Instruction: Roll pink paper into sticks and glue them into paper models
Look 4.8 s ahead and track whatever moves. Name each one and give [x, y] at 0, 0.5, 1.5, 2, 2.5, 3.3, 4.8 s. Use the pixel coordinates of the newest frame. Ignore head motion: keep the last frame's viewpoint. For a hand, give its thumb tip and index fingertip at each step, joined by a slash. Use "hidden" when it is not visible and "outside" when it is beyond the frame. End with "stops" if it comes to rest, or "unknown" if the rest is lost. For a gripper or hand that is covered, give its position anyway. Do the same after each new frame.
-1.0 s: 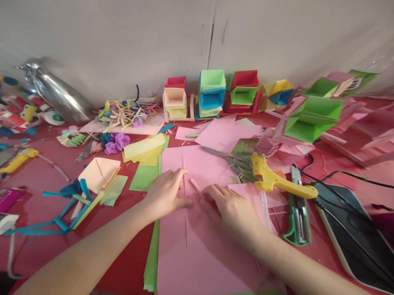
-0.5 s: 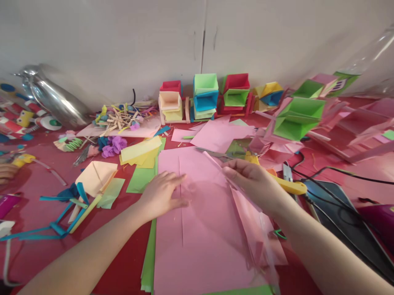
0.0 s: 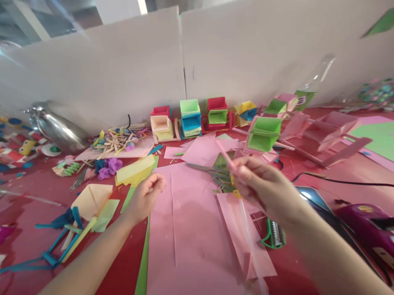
rolled pink paper stick: [234, 168] [209, 183] [193, 215] [187, 207] [190, 207] [214, 182] [195, 162]
left hand: [167, 181]/[167, 190] [203, 178]/[206, 173] [216, 193]/[211, 205] [203, 181]/[206, 192] [191, 170]/[214, 191] [207, 185]/[216, 194] [174, 194]/[184, 208]
right hand: [240, 166]/[238, 171] [213, 192]/[210, 190] [211, 188]/[213, 194] [266, 153]/[275, 173] [221, 177]/[220, 179] [221, 178]/[226, 187] [209, 165]/[211, 168]

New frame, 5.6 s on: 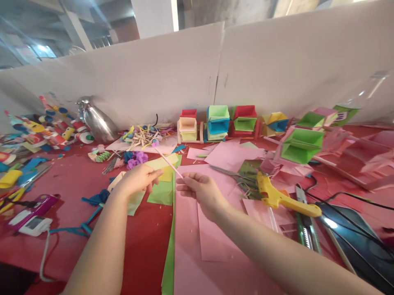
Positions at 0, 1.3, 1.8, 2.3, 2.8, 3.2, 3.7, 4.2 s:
rolled pink paper stick: [169, 163] [148, 195] stops
pink paper strip: [262, 218] [278, 251] [277, 250] [229, 211] [192, 161] [234, 201] [240, 219] [241, 223]
left hand: [162, 173]/[154, 185] [239, 232]/[244, 215] [234, 227]/[241, 207] [215, 204]/[222, 205] [176, 166]/[175, 164] [213, 205]/[218, 207] [220, 226]/[222, 226] [223, 226]/[223, 223]
right hand: [184, 177]/[183, 178] [270, 231]/[271, 236] [271, 228]/[271, 231] [256, 232]/[247, 225] [254, 256]/[249, 246] [287, 178]/[275, 170] [190, 164]/[189, 162] [176, 167]/[174, 161]

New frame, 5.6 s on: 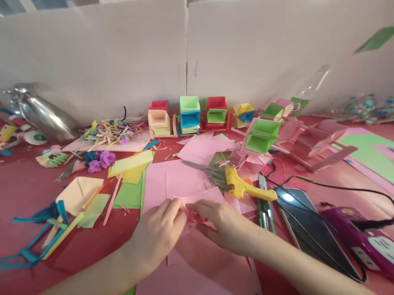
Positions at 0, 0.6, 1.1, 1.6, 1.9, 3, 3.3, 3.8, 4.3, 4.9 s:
pink paper strip: [201, 202] [202, 205] [196, 201] [189, 209] [193, 221] [185, 220] [186, 220] [181, 222] [183, 222] [184, 223]
left hand: [174, 218]/[181, 222] [178, 221]/[185, 213] [178, 221]/[187, 213] [168, 218]/[173, 224] [173, 231]/[178, 240] [160, 226]/[164, 234] [160, 231]/[169, 239] [157, 244]/[164, 239] [168, 239]/[164, 236] [168, 229]/[167, 237]
right hand: [201, 220]/[191, 212] [216, 219]/[214, 208] [210, 214]/[207, 221] [216, 216]/[206, 217] [214, 227]/[208, 233] [202, 216]/[209, 225] [204, 218]/[204, 223] [200, 225]/[195, 227] [203, 227]/[196, 229] [196, 226]/[196, 229]

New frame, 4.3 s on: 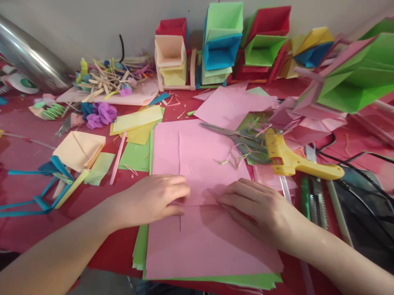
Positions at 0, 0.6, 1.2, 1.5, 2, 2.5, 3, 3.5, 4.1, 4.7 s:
pink paper strip: [202, 194] [202, 194] [203, 193] [208, 192] [205, 196] [205, 195] [206, 198] [207, 200] [204, 196] [208, 203]
left hand: [183, 209]/[179, 206] [183, 198]/[181, 205] [182, 196]/[183, 195] [188, 200]/[183, 204] [186, 229]/[180, 203] [188, 217]/[181, 203] [189, 208]/[180, 203] [184, 208]/[179, 205] [181, 197]/[181, 201] [181, 200]/[183, 201]
right hand: [228, 204]/[218, 203] [218, 201]/[217, 203] [219, 194]/[231, 199] [229, 191]/[229, 199] [226, 211]/[224, 206] [228, 206]/[226, 204] [231, 205]/[227, 201] [236, 198]/[225, 203] [238, 197]/[221, 201] [236, 203]/[228, 209]

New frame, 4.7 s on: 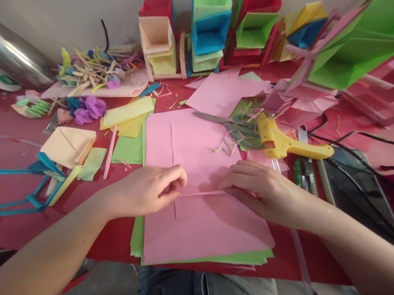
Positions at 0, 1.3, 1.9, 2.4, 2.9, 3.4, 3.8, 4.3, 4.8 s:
pink paper strip: [202, 189] [203, 190] [207, 191] [211, 190] [206, 189] [212, 187] [216, 186] [217, 187] [214, 187]
left hand: [176, 188]/[178, 189] [180, 194]/[179, 199] [193, 195]/[186, 196] [190, 192]/[190, 197] [190, 188]/[185, 192] [194, 191]/[204, 191] [193, 197]/[205, 191] [188, 202]/[202, 195] [188, 200]/[203, 191]
right hand: [230, 187]/[222, 193] [234, 191]/[225, 200] [223, 192]/[223, 194] [224, 187]/[226, 195] [223, 184]/[233, 188] [219, 185]/[232, 186] [230, 184]/[237, 189] [239, 181]/[243, 194] [237, 192]/[225, 196]

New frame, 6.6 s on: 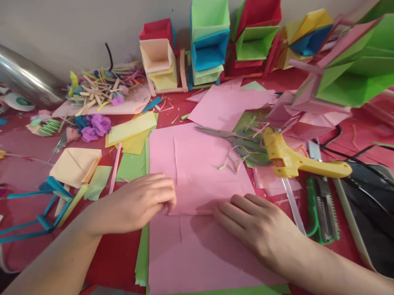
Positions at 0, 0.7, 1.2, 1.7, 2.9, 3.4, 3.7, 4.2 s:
pink paper strip: [195, 211] [205, 211] [207, 210] [211, 210] [204, 207] [203, 208] [204, 205] [206, 202]
left hand: [172, 204]/[172, 216] [192, 212]/[188, 218] [193, 216]/[198, 220] [188, 209]/[192, 214] [177, 206]/[176, 212] [183, 208]/[177, 210] [184, 203]/[176, 211] [180, 200]/[182, 204]
right hand: [228, 222]/[214, 217] [228, 221]/[216, 216] [229, 220]/[215, 215] [235, 207]/[232, 213] [244, 211]/[230, 209] [230, 210]/[228, 210] [230, 201]/[227, 207] [232, 200]/[227, 204]

